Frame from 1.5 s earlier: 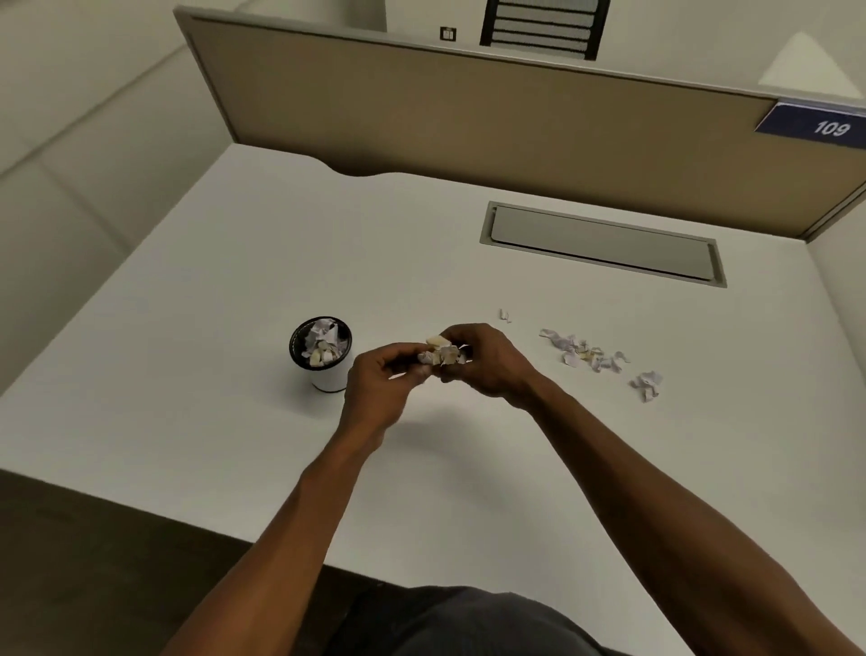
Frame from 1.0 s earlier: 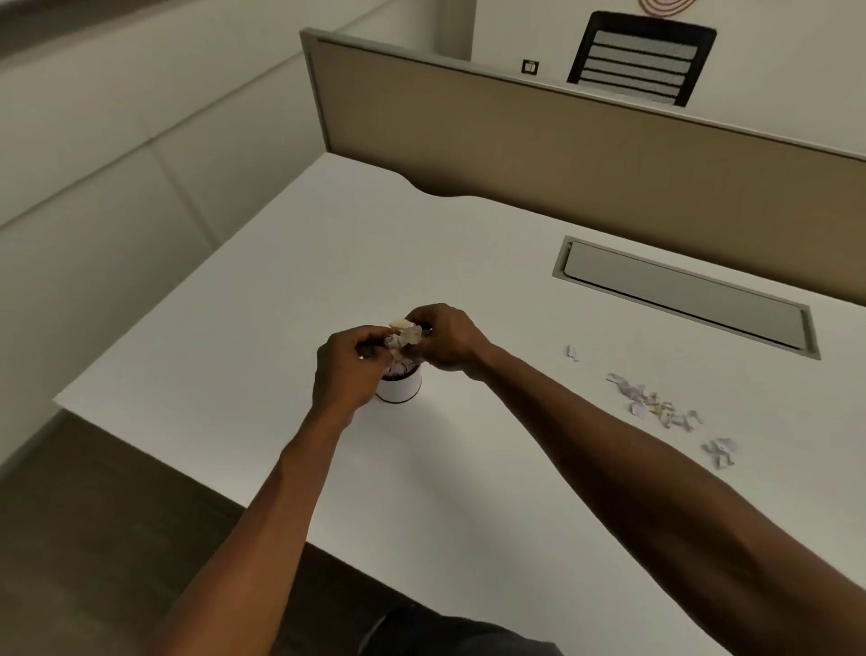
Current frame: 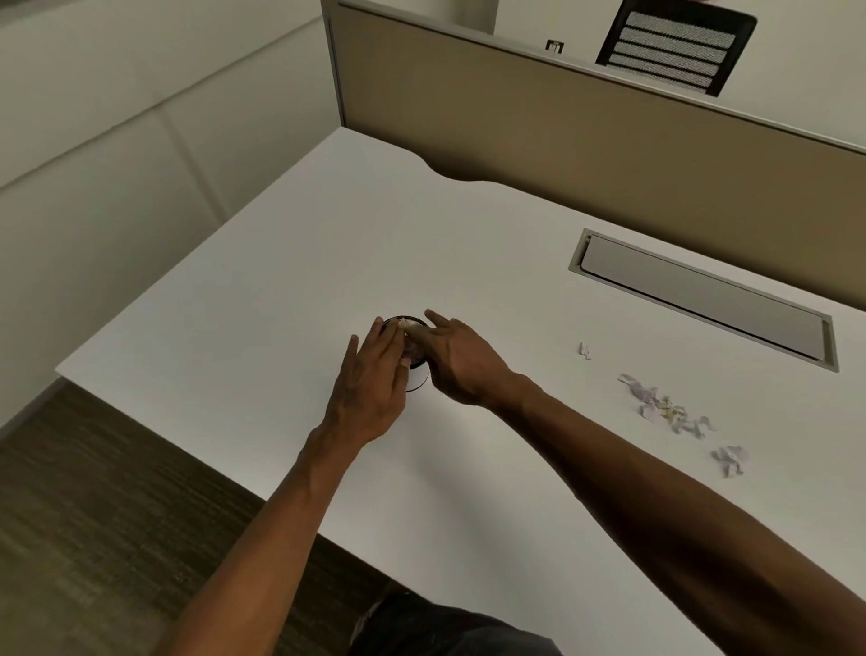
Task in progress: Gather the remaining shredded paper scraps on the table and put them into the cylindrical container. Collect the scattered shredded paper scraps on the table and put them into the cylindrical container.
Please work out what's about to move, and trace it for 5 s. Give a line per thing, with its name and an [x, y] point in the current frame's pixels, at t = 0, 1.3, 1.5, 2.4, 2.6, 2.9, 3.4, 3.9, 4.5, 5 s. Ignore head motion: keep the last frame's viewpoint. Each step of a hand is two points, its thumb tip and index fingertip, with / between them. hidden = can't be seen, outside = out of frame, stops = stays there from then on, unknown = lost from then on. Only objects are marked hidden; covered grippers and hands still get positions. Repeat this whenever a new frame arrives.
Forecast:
bunch of white shredded paper scraps: [662, 406] [662, 406] [662, 406] [662, 406] [662, 406] [662, 406] [662, 406] [662, 401] [633, 398] [582, 411]
left hand: [398, 359]/[402, 324] [394, 428]/[372, 399] [396, 427]/[373, 398] [395, 428]/[372, 398] [395, 428]/[372, 399] [413, 434]/[401, 403] [498, 434]/[494, 402] [556, 445]/[557, 405] [567, 439]/[565, 397] [566, 439]/[563, 396]
right hand: [442, 352]/[407, 323] [455, 404]/[449, 403] [442, 346]/[440, 347] [448, 348]/[434, 341] [454, 345]/[444, 339] [536, 380]/[536, 366] [566, 391]/[577, 362] [633, 432]/[655, 404] [626, 408]/[630, 381] [593, 414]/[600, 395]

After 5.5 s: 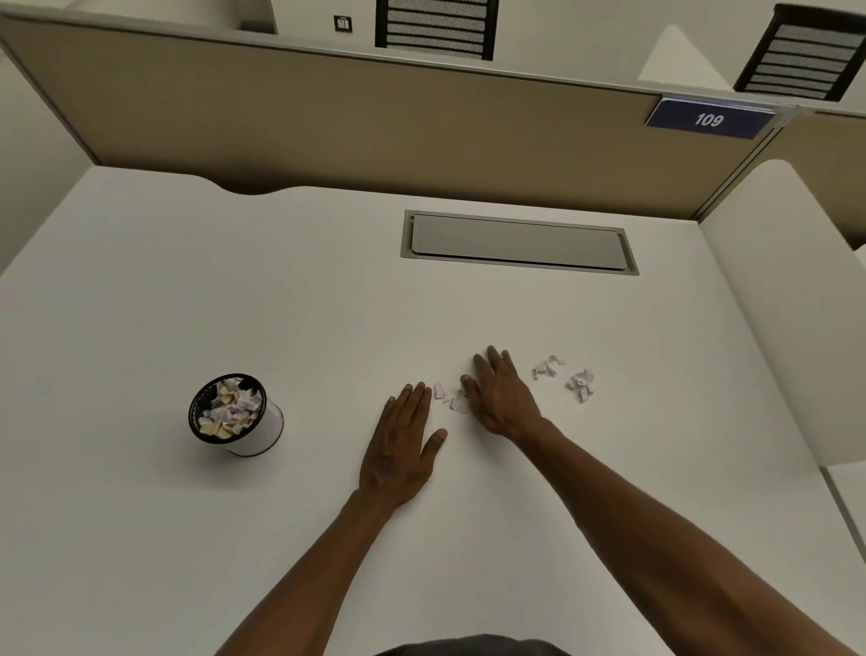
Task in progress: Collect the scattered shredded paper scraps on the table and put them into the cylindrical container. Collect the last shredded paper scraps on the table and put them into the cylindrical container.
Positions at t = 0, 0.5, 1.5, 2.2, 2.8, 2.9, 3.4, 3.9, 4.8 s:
bunch of white shredded paper scraps: [456, 398] [464, 406] [455, 418] [408, 412] [230, 391] [223, 398] [228, 408] stops
left hand: [439, 429]/[423, 389] [440, 417]/[434, 379] [451, 426]/[452, 404] [400, 420]/[400, 408] [222, 396]/[212, 390] [217, 403]/[203, 394] [219, 422]/[189, 393] [260, 467]/[232, 407] [432, 459]/[419, 411]
right hand: [471, 376]/[483, 357] [509, 414]/[513, 386] [457, 429]/[453, 410] [404, 426]/[402, 416] [237, 403]/[231, 389] [228, 406]/[224, 383] [253, 403]/[234, 387] [276, 440]/[236, 401] [488, 437]/[496, 404]

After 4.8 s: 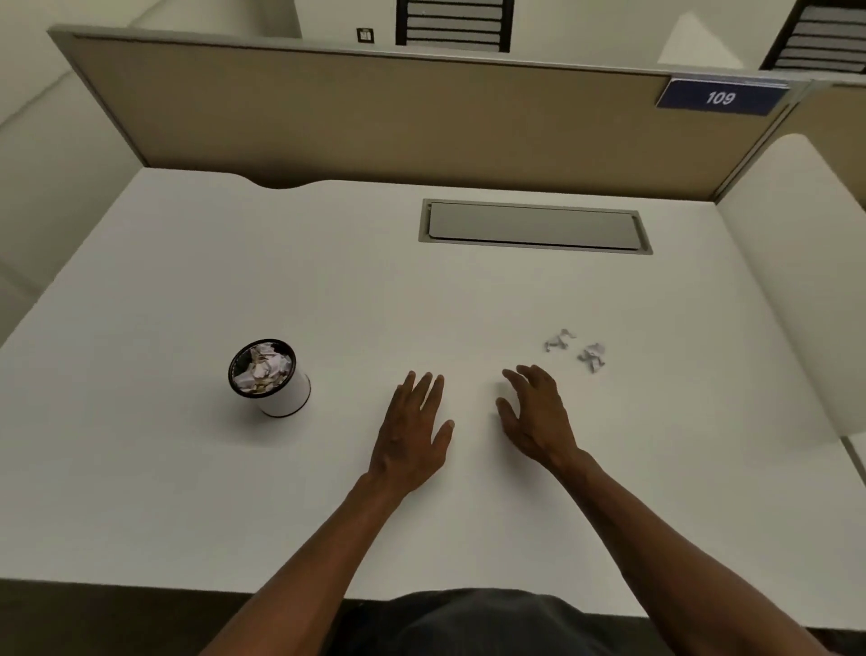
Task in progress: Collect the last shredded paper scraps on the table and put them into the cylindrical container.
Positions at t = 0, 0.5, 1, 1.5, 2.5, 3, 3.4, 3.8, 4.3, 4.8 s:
small bunch of white paper scraps: [583, 353] [584, 351] [563, 362] [557, 370] [545, 375] [552, 385] [543, 382] [526, 387] [446, 356] [299, 334]
left hand: [448, 419]/[436, 375] [478, 432]/[473, 395] [488, 420]/[481, 386] [530, 363]/[542, 335] [518, 370]/[528, 343] [545, 409]/[537, 356] [536, 387]/[538, 388] [529, 385]/[531, 383] [443, 356]/[443, 346] [296, 337]/[290, 325]
right hand: [502, 401]/[509, 371] [580, 390]/[593, 355] [591, 362]/[593, 344] [567, 391]/[567, 367] [562, 370]/[558, 345] [554, 423]/[573, 366] [544, 392]/[545, 383] [523, 387]/[526, 391] [443, 360]/[444, 357] [299, 343]/[305, 337]

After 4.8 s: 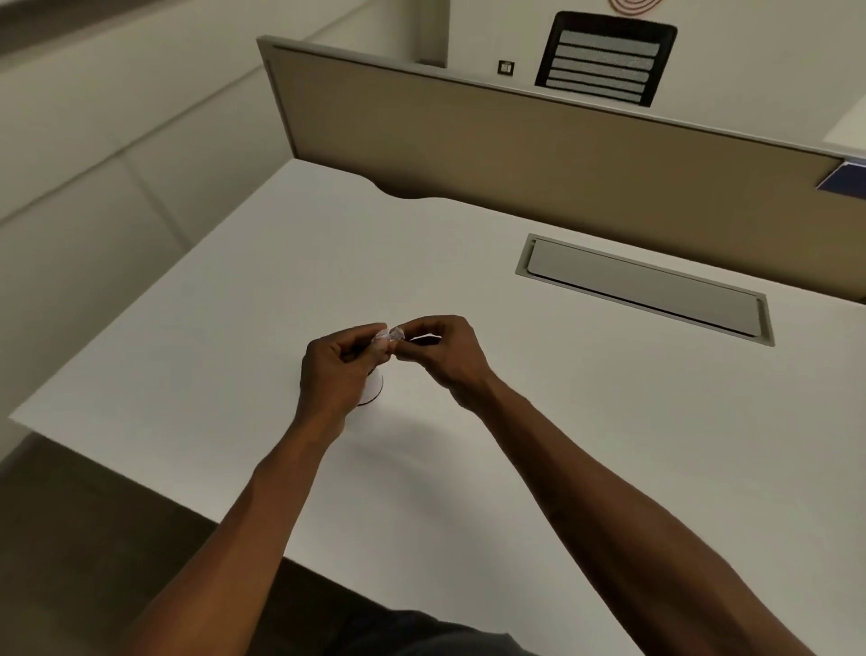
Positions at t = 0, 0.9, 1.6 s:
small bunch of white paper scraps: [390, 337] [350, 348] [350, 348]
left hand: [387, 338]/[384, 326] [362, 399]/[348, 351] [367, 396]/[351, 350]
right hand: [388, 345]/[394, 341] [360, 394]/[356, 347] [380, 383]/[384, 335]

